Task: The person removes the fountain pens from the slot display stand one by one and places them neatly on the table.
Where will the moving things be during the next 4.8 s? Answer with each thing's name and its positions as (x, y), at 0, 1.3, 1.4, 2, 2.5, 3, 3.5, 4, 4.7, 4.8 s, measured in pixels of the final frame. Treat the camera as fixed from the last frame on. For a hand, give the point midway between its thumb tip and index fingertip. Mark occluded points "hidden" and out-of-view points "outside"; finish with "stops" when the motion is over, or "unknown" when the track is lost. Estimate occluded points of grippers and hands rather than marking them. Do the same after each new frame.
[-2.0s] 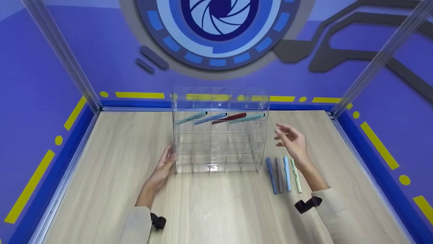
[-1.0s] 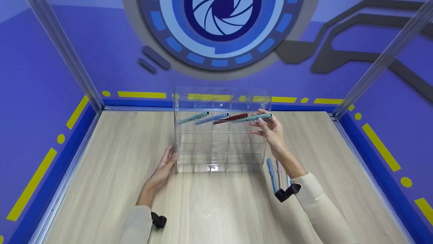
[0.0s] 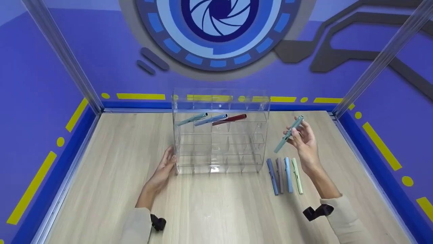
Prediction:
gray-green fountain pen: (289, 134) (305, 174) stops
right hand: (296, 126) (308, 166) (307, 168) (306, 171) (310, 166) (294, 144) (269, 130) (253, 121) (238, 118) (239, 118)

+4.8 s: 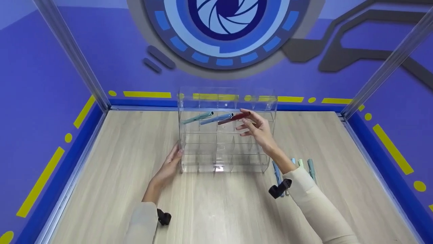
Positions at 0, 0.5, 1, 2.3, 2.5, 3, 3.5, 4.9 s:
dark red fountain pen: (235, 118) (246, 116) (275, 120) (326, 172) (324, 176) stops
right hand: (244, 117) (257, 115) (288, 116) (326, 165) (323, 170) (323, 174) (324, 172) (246, 121)

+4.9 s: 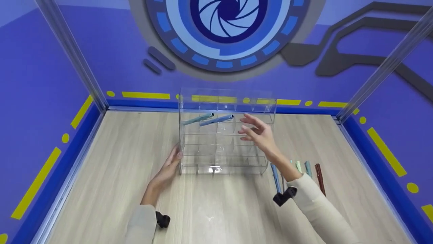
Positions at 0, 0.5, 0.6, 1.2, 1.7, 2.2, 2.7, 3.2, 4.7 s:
blue fountain pen: (216, 120) (217, 120) (217, 120) (236, 116) (272, 120) (305, 132) (320, 141) (328, 154) (332, 178)
right hand: (246, 123) (226, 121) (224, 121) (245, 116) (282, 117) (314, 126) (327, 138) (334, 151) (333, 176)

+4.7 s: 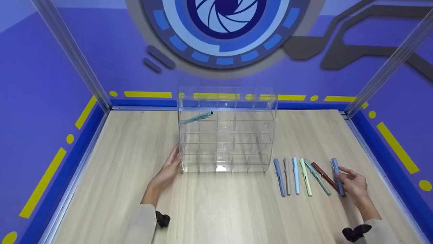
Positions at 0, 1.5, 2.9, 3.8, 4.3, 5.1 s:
right hand: (339, 174) (329, 172) (320, 176) (261, 150) (236, 127) (204, 117)

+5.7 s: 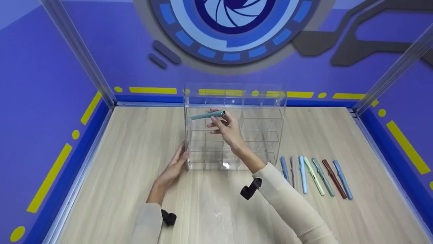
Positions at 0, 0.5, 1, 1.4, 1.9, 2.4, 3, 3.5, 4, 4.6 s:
teal fountain pen: (208, 115) (227, 110) (255, 115) (286, 123) (310, 128) (331, 139) (344, 153) (355, 162) (360, 170) (354, 179)
right hand: (214, 116) (235, 111) (265, 112) (295, 116) (316, 121) (334, 133) (348, 146) (357, 155) (356, 166) (354, 175)

